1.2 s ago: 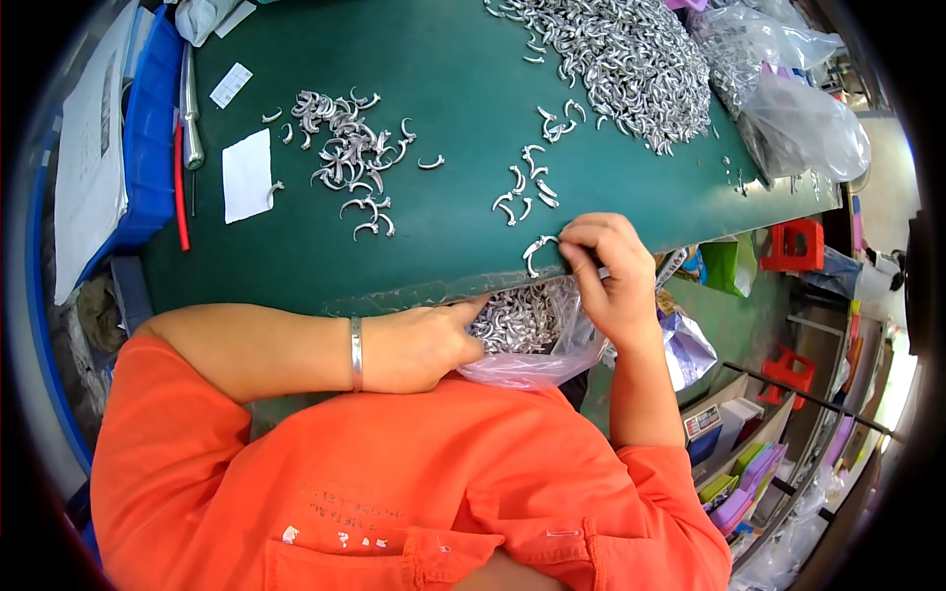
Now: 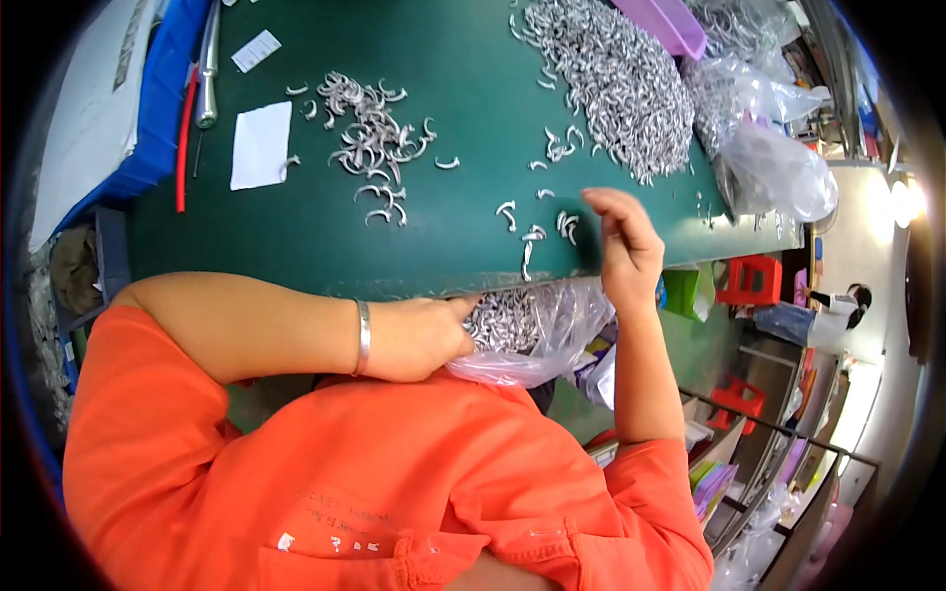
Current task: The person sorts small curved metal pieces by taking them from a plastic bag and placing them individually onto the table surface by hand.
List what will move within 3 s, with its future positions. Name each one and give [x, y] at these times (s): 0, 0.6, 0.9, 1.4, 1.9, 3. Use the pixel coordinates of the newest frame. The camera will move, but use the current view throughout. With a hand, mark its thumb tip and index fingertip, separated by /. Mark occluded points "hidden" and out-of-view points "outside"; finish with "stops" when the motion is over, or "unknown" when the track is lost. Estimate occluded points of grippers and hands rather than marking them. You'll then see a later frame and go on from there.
right hand: [602, 220]/[582, 201] [574, 266]/[578, 252] [565, 257]/[567, 240] [560, 243]/[560, 230] [502, 65]/[484, 63] [547, 289]/[544, 266]

